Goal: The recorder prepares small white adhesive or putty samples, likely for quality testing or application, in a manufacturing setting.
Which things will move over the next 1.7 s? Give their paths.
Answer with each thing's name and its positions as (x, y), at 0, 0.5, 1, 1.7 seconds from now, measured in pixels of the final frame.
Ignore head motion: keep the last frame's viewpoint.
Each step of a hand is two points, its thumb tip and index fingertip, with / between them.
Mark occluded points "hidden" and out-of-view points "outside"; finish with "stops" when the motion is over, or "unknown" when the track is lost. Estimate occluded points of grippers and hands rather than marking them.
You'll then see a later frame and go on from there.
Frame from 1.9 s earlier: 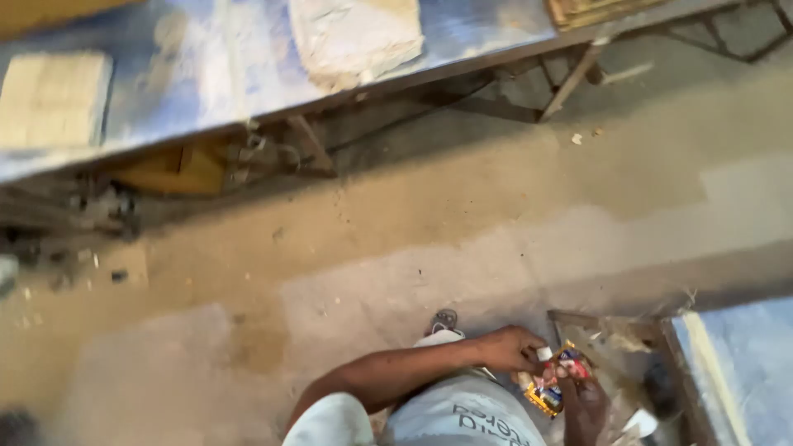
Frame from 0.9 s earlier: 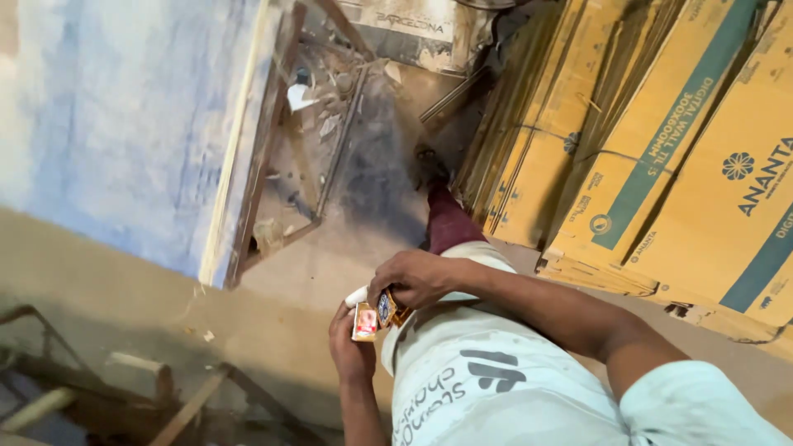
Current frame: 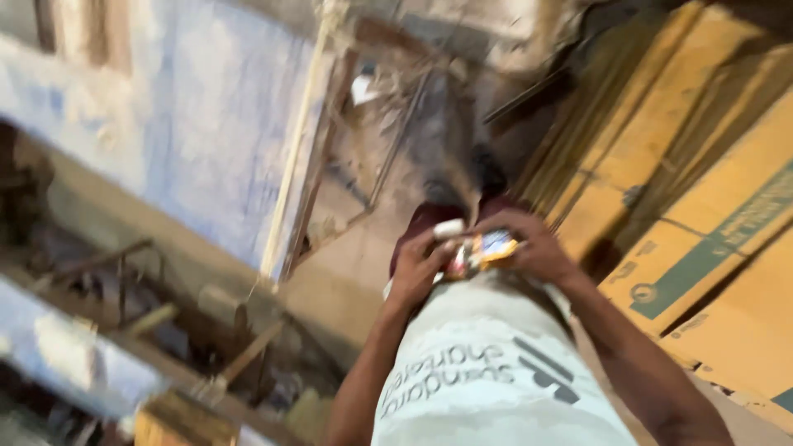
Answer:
blue and yellow foil sachet: (496, 247) (521, 269) (503, 282) (514, 201)
left hand: (452, 245)/(458, 230) (466, 262)/(467, 250) (442, 263)/(441, 255) (415, 227)/(423, 215)
right hand: (485, 261)/(475, 233) (528, 271)/(507, 249) (506, 291)/(479, 264) (515, 215)/(510, 212)

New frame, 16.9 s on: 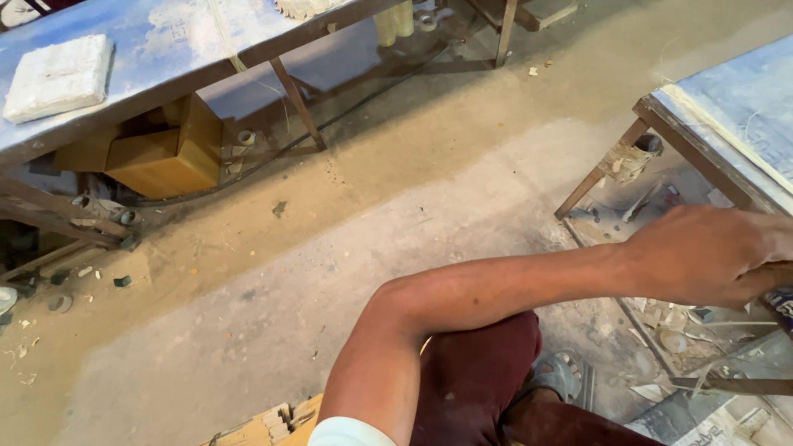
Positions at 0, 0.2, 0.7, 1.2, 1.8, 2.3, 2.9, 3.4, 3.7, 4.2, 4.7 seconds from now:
blue and yellow foil sachet: (781, 304) (782, 305) outside outside outside outside outside outside outside outside outside
left hand: outside (789, 284)/outside outside outside outside outside outside outside outside outside outside

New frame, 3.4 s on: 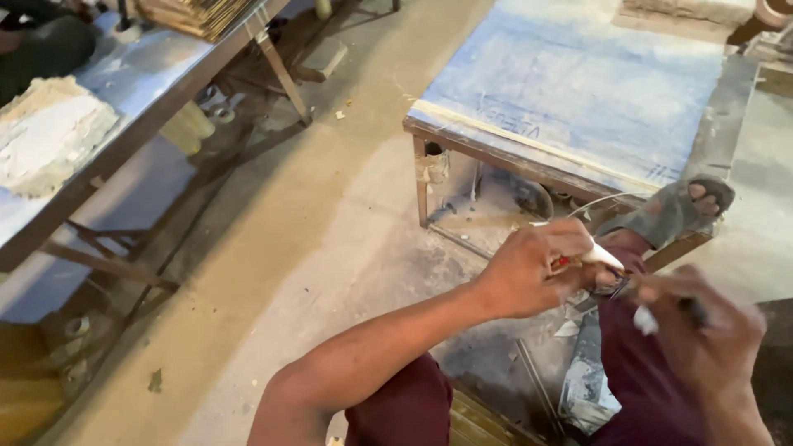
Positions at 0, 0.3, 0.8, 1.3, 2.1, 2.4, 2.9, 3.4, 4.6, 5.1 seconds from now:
blue and yellow foil sachet: (612, 285) (639, 285) (615, 271) (611, 282) (601, 299) (596, 281) (600, 277) (599, 310) hidden hidden
small red and yellow sachet: (560, 263) (582, 277) (554, 247) (558, 257) (567, 284) (545, 257) (546, 262) (541, 267) hidden hidden
left hand: (605, 281)/(601, 272) (626, 294)/(626, 282) (609, 262)/(605, 240) (596, 270)/(602, 253) (593, 288)/(593, 271) (587, 266)/(572, 237) (590, 280)/(590, 256) (588, 293)/(575, 257) (553, 261)/(553, 254) (534, 233)/(527, 235)
right hand: (643, 288)/(645, 280) (653, 283)/(653, 285) (643, 279)/(652, 269) (630, 280)/(633, 280) (616, 304)/(619, 313) (616, 287)/(620, 288) (599, 284)/(611, 276) (606, 328)/(589, 303) outside (620, 205)/(629, 206)

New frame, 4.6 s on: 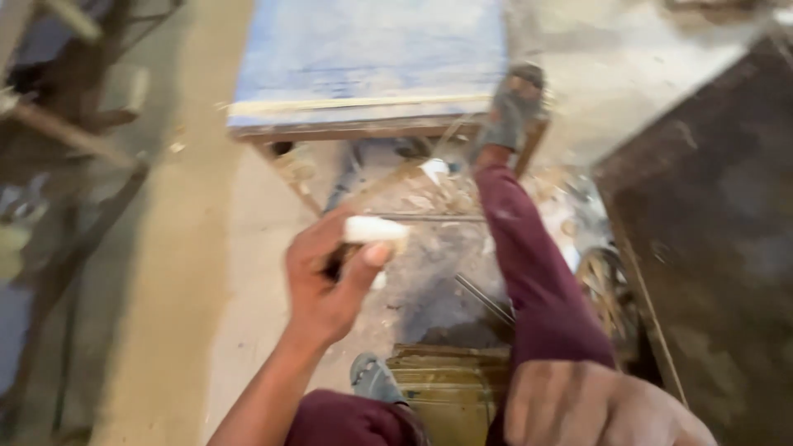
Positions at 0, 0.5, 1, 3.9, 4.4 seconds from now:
left hand: (382, 246)/(386, 233) (356, 223)/(359, 221) (322, 206)/(322, 204) unknown
right hand: outside/(630, 445) (481, 99)/(490, 94) (479, 72)/(489, 57) (446, 80)/(458, 69) (447, 78)/(458, 65)

